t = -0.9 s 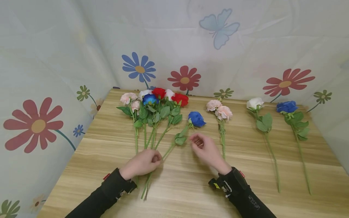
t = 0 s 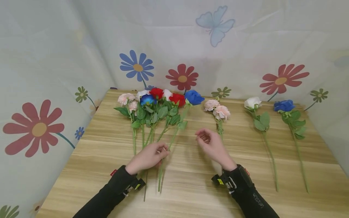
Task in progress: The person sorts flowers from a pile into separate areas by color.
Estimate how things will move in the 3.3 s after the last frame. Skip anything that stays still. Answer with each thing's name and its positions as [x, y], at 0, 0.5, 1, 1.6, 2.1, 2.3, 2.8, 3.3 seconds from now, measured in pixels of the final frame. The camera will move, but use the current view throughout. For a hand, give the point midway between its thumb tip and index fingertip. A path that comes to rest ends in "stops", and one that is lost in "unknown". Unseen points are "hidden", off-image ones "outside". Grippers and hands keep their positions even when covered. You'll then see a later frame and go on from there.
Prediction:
solid blue rose: [178, 128] [191, 108] [192, 105] [188, 103] [185, 103] [183, 103] [184, 107] [204, 109]
left hand: [172, 151] [190, 133] [193, 131] [192, 130] [192, 129] [191, 129] [190, 128] [192, 131]
right hand: [199, 136] [204, 133] [203, 135] [190, 147] [188, 149] [189, 149] [196, 146] [218, 148]

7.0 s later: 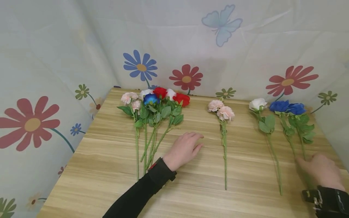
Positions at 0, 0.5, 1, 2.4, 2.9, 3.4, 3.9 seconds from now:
solid blue rose: [290, 136] hidden hidden [296, 139] stops

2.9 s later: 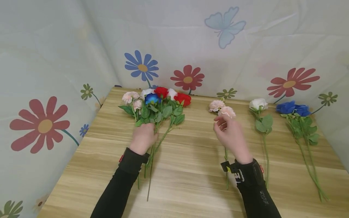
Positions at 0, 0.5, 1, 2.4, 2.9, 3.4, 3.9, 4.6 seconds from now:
two-tone blue rose: [155, 123] [156, 123] [156, 124] [159, 118] [165, 115] [173, 112] stops
left hand: [159, 134] [158, 136] [160, 135] [165, 129] [171, 124] [179, 123] stops
right hand: [217, 122] [201, 128] [197, 131] [197, 131] [194, 133] [187, 137] [183, 141] [182, 140]

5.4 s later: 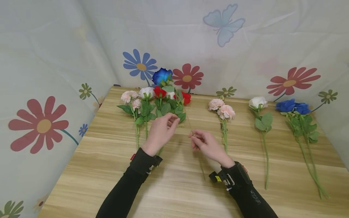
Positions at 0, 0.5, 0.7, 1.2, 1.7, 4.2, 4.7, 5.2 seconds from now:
two-tone blue rose: [184, 111] [204, 113] [213, 113] [243, 115] [283, 115] hidden hidden [311, 133]
left hand: [182, 119] [188, 121] [193, 122] [207, 129] [216, 131] [216, 133] unknown
right hand: [192, 137] [208, 137] [216, 136] [243, 138] [278, 140] unknown

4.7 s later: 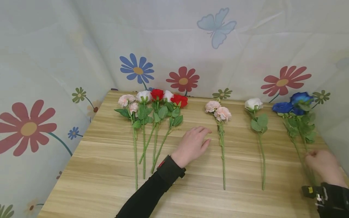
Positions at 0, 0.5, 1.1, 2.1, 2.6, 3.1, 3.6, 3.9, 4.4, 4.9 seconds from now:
red rose: [158, 122] [158, 122] [158, 122] [158, 122] [158, 122] [157, 121] [157, 121] [157, 119] [163, 111] [173, 109]

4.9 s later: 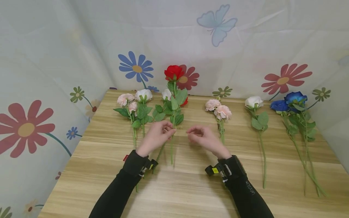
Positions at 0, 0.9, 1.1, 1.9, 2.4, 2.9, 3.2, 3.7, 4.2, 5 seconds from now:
red rose: [174, 109] [180, 111] [182, 112] [193, 117] [190, 121] [184, 127] stops
red rose: [171, 122] [171, 122] [171, 122] [171, 128] [164, 128] [153, 128] [151, 128] [152, 129] [153, 129] [159, 125]
small white rose: [158, 118] [158, 118] [158, 118] [158, 118] [152, 119] [146, 119] stops
left hand: [178, 130] [184, 133] [181, 131] [167, 141] [162, 141] [152, 141] [151, 141] [152, 141] [155, 141] [161, 137]
right hand: [190, 134] [180, 150] [183, 150] [191, 149] [191, 152] [187, 159] [188, 160] [186, 148] [183, 150] [189, 139]

